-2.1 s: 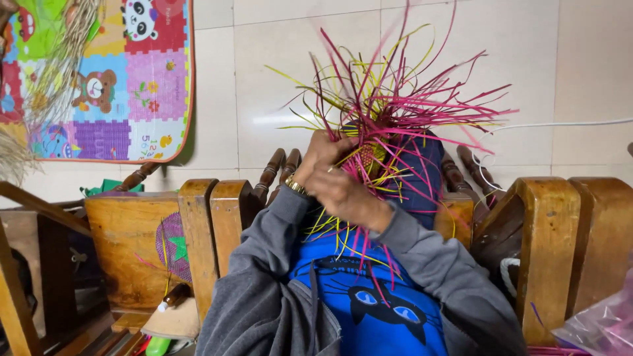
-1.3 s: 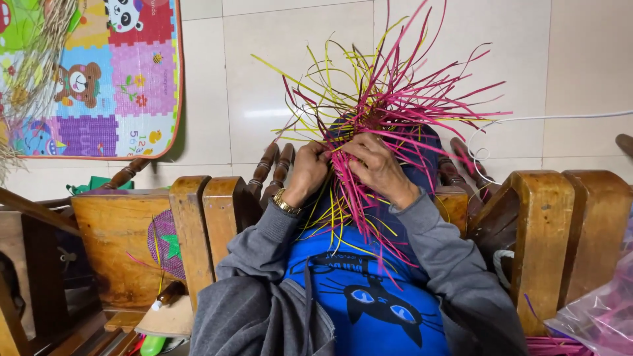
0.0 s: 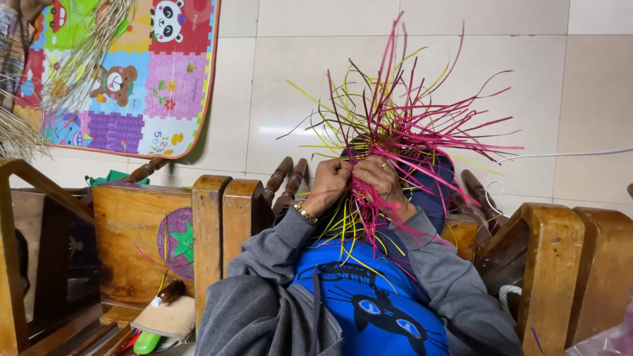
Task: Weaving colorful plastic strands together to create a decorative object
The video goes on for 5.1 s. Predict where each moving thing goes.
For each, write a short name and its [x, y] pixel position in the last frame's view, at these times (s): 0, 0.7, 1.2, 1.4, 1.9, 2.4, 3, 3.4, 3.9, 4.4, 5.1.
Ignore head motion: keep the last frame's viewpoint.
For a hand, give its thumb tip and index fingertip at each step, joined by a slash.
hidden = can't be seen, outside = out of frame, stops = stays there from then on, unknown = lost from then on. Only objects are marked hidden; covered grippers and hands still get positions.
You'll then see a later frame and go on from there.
left hand: [346, 168]/[354, 168] [342, 176]/[345, 175] [352, 170]/[356, 175] [351, 170]/[354, 171] [349, 171]/[353, 168] [349, 167]/[352, 170] [356, 166]/[362, 161] [362, 163]/[364, 165] [362, 161]/[365, 161] [366, 166]/[365, 166] [372, 163]/[372, 162]
right hand: [356, 178]/[352, 174] [359, 176]/[354, 176] [360, 177]/[356, 177] [360, 173]/[356, 175] [350, 170]/[352, 171] [361, 172]/[356, 172] [361, 163]/[355, 161] [373, 164]/[365, 163] [368, 159]/[365, 160] [374, 156]/[366, 154] [384, 158]/[375, 159]

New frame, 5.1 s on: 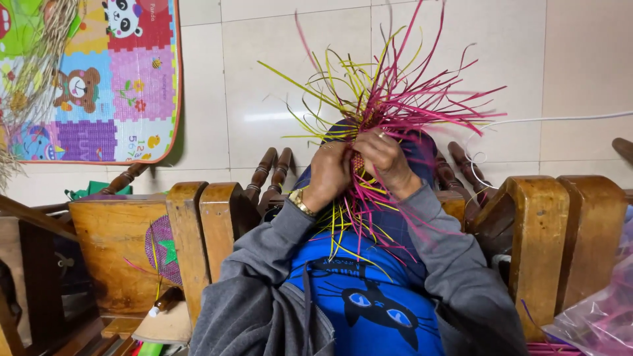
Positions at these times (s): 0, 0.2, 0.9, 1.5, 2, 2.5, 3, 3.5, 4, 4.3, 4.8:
left hand: [351, 151]/[351, 150] [345, 149]/[345, 150] [352, 154]/[350, 152] [349, 144]/[346, 152] [353, 145]/[354, 151] [348, 147]/[349, 150] [354, 147]/[351, 151] [354, 147]/[353, 152] [353, 148]/[352, 142] [348, 147]/[349, 140] [337, 153]/[334, 156]
right hand: [361, 145]/[352, 147] [354, 140]/[347, 138] [348, 144]/[349, 144] [350, 164]/[349, 167] [363, 146]/[367, 145] [354, 142]/[353, 138] [356, 141]/[355, 140] [351, 184]/[355, 187] [355, 147]/[352, 141] [354, 148]/[353, 143] [325, 190]/[320, 184]

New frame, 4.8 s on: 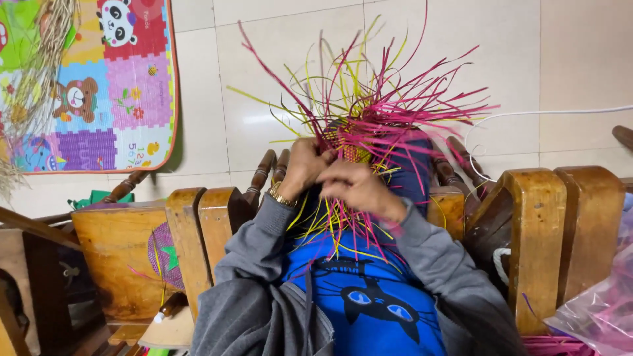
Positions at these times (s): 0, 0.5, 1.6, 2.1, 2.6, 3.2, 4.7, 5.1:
left hand: [333, 153]/[330, 156] [324, 153]/[329, 156] [330, 157]/[329, 155] [324, 154]/[330, 147] [329, 154]/[321, 145] [324, 153]/[315, 145] [336, 159]/[333, 152] [333, 150]/[337, 148]
right hand: [321, 190]/[316, 184] [336, 141]/[335, 141] [325, 156]/[332, 157] [330, 154]/[332, 152] [328, 151]/[328, 152] [331, 158]/[334, 160] [338, 165]/[341, 165] [345, 160]/[341, 149]

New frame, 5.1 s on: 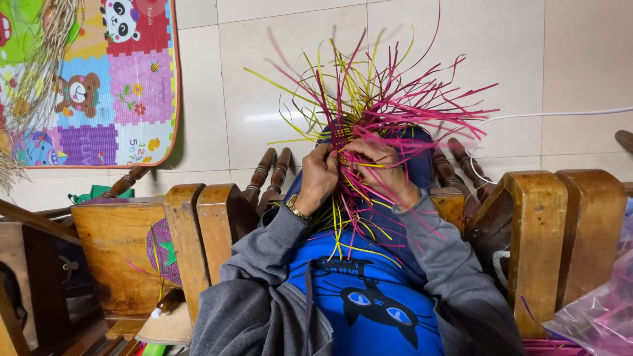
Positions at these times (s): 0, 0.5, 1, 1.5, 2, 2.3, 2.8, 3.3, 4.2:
left hand: [335, 150]/[339, 149] [334, 153]/[339, 150] [334, 150]/[338, 147] [344, 148]/[346, 148] [343, 143]/[347, 146] [338, 144]/[340, 143] [341, 142]/[344, 146] [344, 143]/[345, 141] [348, 140]/[351, 139]
right hand: [347, 161]/[343, 150] [349, 162]/[337, 161] [341, 150]/[338, 138] [344, 135]/[343, 139] [348, 146]/[338, 142] [346, 131]/[351, 135] [351, 148]/[343, 145] [348, 141]/[347, 141] [351, 139]/[352, 135]

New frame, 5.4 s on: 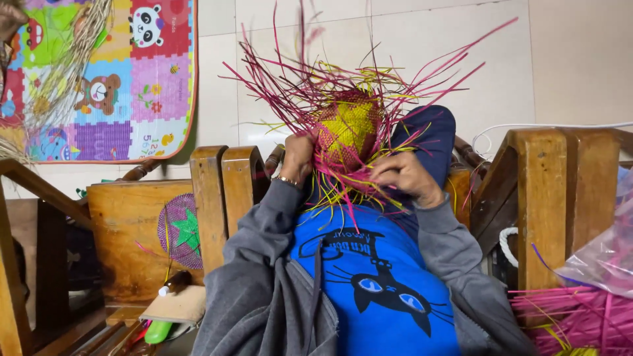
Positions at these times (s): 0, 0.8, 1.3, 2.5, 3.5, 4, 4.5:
pink and yellow woven piece with loose strands: [348, 131] [353, 126] [358, 117] [345, 121] [340, 117] stops
left hand: [318, 132]/[318, 132] [338, 125]/[336, 125] [343, 124]/[342, 124] [330, 129]/[327, 130] [326, 126]/[327, 122] stops
right hand: [372, 181]/[369, 177] [409, 129]/[397, 129] [397, 121]/[396, 123] [391, 120]/[393, 118] [334, 153]/[330, 136] [324, 170]/[331, 136] [322, 169]/[331, 136]

